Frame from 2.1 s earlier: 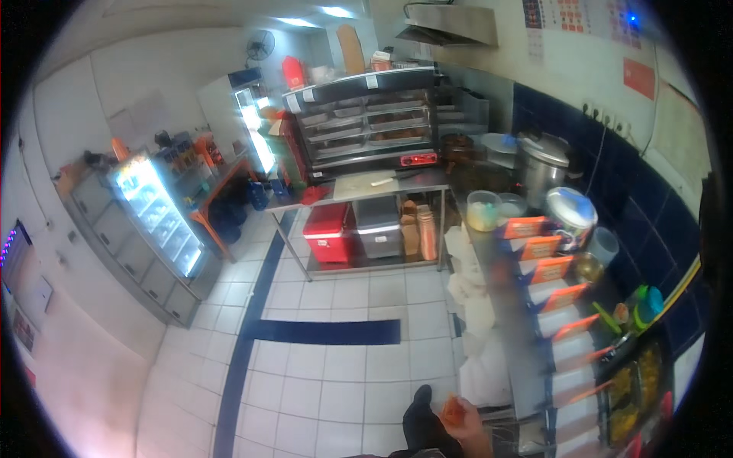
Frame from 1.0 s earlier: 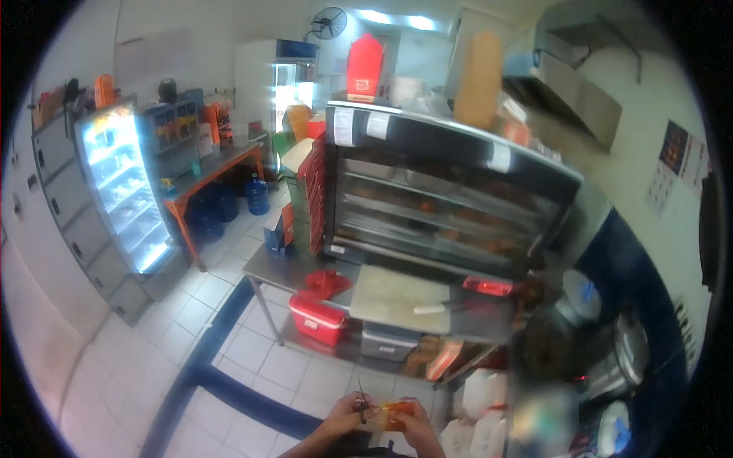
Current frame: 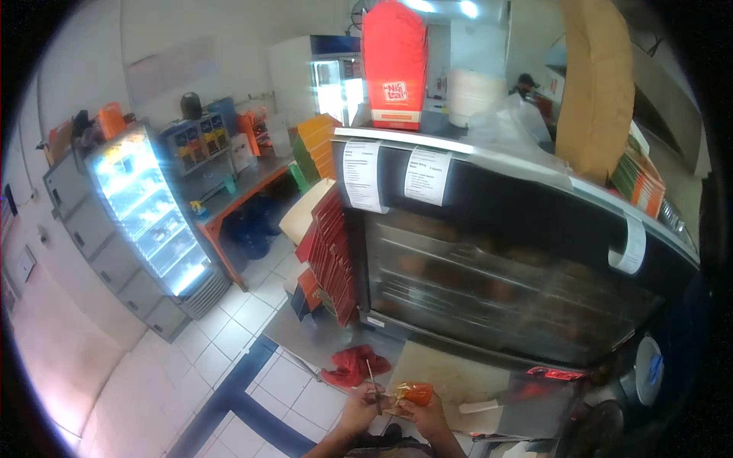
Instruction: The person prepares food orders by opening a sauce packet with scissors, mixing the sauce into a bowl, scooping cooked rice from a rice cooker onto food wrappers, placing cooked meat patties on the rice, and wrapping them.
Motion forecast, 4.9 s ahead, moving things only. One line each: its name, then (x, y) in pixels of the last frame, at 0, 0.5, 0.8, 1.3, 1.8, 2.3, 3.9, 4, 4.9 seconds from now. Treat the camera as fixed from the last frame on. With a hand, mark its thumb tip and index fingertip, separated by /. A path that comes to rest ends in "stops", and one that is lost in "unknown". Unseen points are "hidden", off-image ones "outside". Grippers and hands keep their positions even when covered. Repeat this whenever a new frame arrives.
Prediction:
orange sauce packet: (415, 395) (434, 388) (419, 394) (423, 388) (423, 382) (432, 401) (421, 408) (422, 404) (401, 376)
scissors: (374, 389) (400, 382) (389, 353) (389, 367) (388, 364) (364, 278) (375, 360) (377, 366) (366, 363)
left hand: (391, 402)/(382, 393) (412, 390)/(410, 378) (401, 365)/(396, 356) (399, 376)/(394, 365) (400, 377)/(395, 366) (379, 280)/(366, 267) (379, 365)/(375, 360) (383, 371)/(379, 365) (378, 372)/(374, 362)
right hand: (402, 402)/(404, 387) (415, 393)/(427, 382) (403, 399)/(414, 388) (406, 392)/(419, 382) (409, 385)/(420, 375) (418, 404)/(426, 395) (405, 408)/(418, 400) (404, 404)/(418, 396) (384, 376)/(400, 367)

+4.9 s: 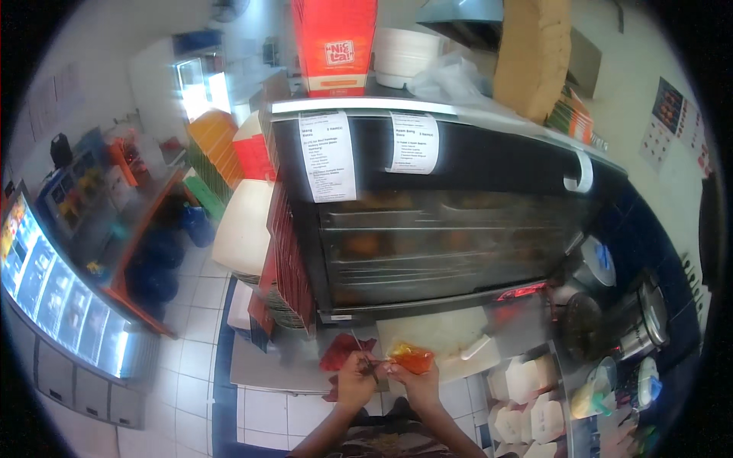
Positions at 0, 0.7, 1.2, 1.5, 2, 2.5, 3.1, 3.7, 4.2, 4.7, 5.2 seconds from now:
orange sauce packet: (411, 357) (429, 337) (434, 348) (436, 348) (434, 354) (432, 360) (424, 369) (438, 370) (492, 358) (570, 403) (592, 451)
scissors: (369, 363) (391, 370) (399, 378) (401, 376) (401, 381) (403, 382) (406, 377) (422, 375) hidden hidden hidden
left hand: (387, 366)/(375, 358) (400, 389)/(395, 361) (404, 390)/(401, 363) (408, 390)/(405, 362) (406, 393)/(405, 371) (408, 393)/(411, 379) (415, 387)/(416, 379) (433, 379)/(430, 375) (382, 363)/(376, 353) (409, 326)/(399, 320) (604, 402)/(591, 410)
right hand: (396, 366)/(405, 350) (410, 348)/(425, 329) (414, 357)/(432, 339) (417, 358)/(435, 338) (416, 363)/(432, 343) (413, 374)/(424, 352) (409, 379)/(417, 360) (424, 380)/(428, 365) (482, 366)/(482, 357) (580, 412)/(571, 400) outside/(598, 447)

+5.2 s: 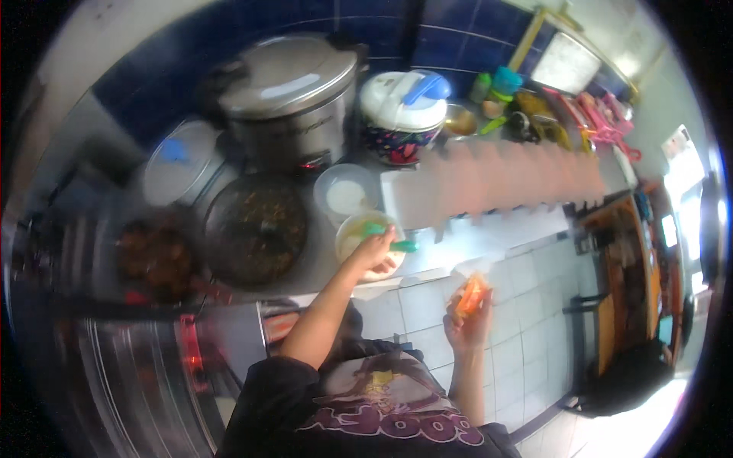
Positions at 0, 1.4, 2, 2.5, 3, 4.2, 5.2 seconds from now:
orange sauce packet: (471, 297) (399, 264) (410, 272) (392, 257) (402, 241) (243, 212) (243, 212)
green plastic scoop: (378, 235) (370, 253) (389, 259) (365, 251) (359, 248) (292, 264) (359, 249)
plastic bowl of creamy sauce: (369, 244) (369, 244) (369, 244) (369, 244) (369, 244) (369, 244) (360, 259)
left hand: (396, 230)/(399, 242) (359, 287)/(350, 259) (380, 291)/(374, 265) (361, 286)/(350, 257) (351, 275)/(343, 257) (283, 295)/(282, 281) (351, 268)/(345, 266)
right hand: (495, 291)/(471, 285) (403, 258)/(411, 261) (405, 256)/(405, 263) (408, 249)/(412, 249) (419, 237)/(419, 236) (350, 210)/(355, 199) (389, 274)/(393, 252)

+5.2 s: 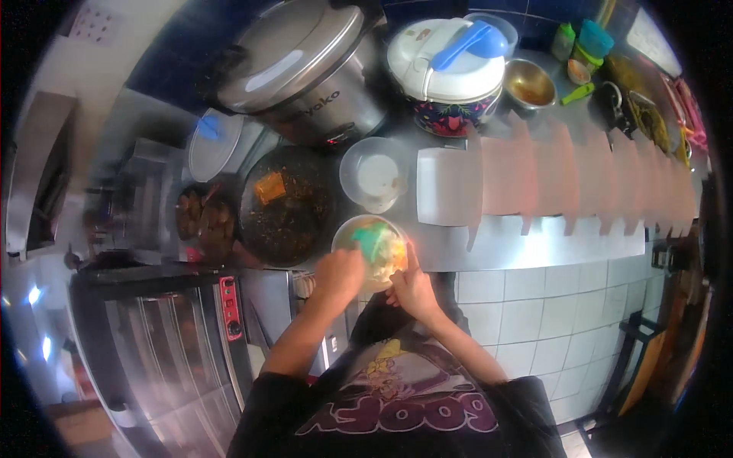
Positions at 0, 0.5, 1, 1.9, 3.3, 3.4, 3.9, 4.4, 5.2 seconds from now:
green plastic scoop: (371, 239) (378, 252) (372, 237) (365, 231) (382, 246) (377, 242) (369, 242) (387, 254) (375, 240)
left hand: (356, 263)/(354, 257) (358, 261)/(357, 262) (355, 255)/(354, 256) (355, 254)/(355, 239) (366, 262)/(374, 242) (364, 255)/(372, 231) (362, 257)/(367, 250) (374, 261)/(381, 248) (365, 257)/(361, 259)
right hand: (398, 273)/(414, 244) (398, 271)/(407, 240) (397, 269)/(411, 242) (395, 261)/(400, 229) (408, 246)/(409, 220) stops

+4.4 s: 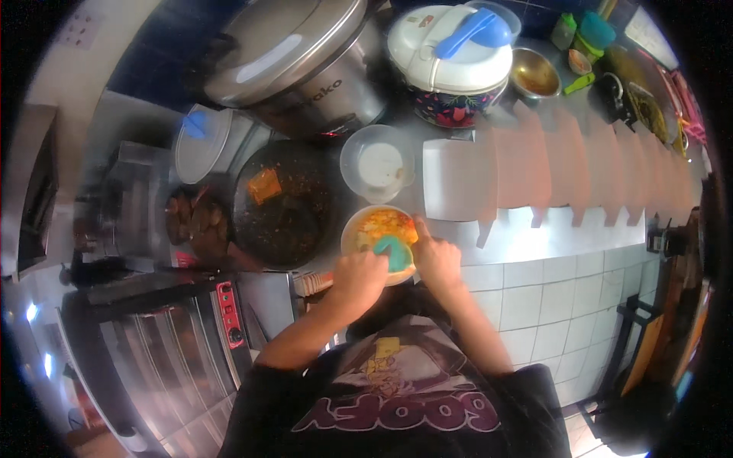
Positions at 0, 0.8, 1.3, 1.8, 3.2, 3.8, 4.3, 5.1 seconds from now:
green plastic scoop: (392, 252) (379, 238) (395, 241) (396, 252) (389, 256) (392, 233) (393, 227) (399, 230)
plastic bowl of creamy sauce: (381, 243) (384, 244) (383, 245) (382, 245) (380, 236) (375, 245) (381, 235) (382, 228)
left hand: (380, 260)/(385, 245) (371, 257)/(365, 259) (380, 255)/(373, 257) (382, 254)/(374, 257) (376, 271)/(371, 272) (380, 243)/(374, 245) stops
right hand: (418, 245)/(416, 214) (417, 244)/(415, 216) (422, 243)/(416, 214) (421, 240)/(416, 214) (417, 243)/(421, 214) (416, 239)/(414, 214) (423, 228)/(419, 206) (425, 227)/(421, 202)

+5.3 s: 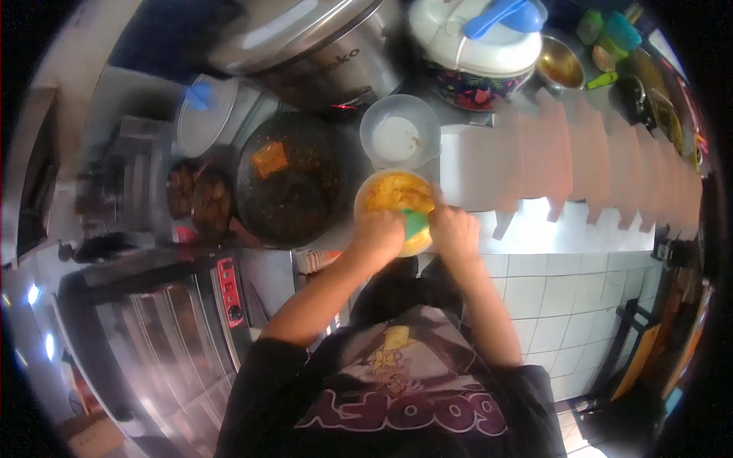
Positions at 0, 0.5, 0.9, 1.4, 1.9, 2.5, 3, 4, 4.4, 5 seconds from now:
green plastic scoop: (412, 223) (405, 212) (399, 206) (396, 195) (390, 187) (399, 230) (406, 230) (431, 218) (431, 218) hidden
plastic bowl of creamy sauce: (395, 211) (396, 208) (393, 208) (390, 206) (394, 200) (386, 214) (393, 213) (421, 213) (421, 213) hidden
round lid with blue scoop: (206, 113) (206, 113) (206, 113) (206, 113) (206, 113) (206, 113) (206, 113) (206, 113) (204, 115) (173, 164)
left hand: (393, 224)/(389, 225) (386, 218)/(381, 221) (385, 221)/(381, 226) (385, 221)/(395, 195) (385, 220)/(377, 215) (386, 235)/(381, 235) (401, 231)/(391, 233) (239, 167)/(246, 166) (219, 152)/(223, 152) (184, 215)/(188, 212)
right hand: (441, 215)/(438, 187) (440, 212)/(438, 184) (438, 214)/(437, 185) (431, 222)/(434, 189) (434, 215)/(439, 182) (428, 219)/(426, 189) (433, 222)/(434, 195) (452, 179)/(467, 160) (271, 176)/(271, 162) (233, 90)/(238, 85)

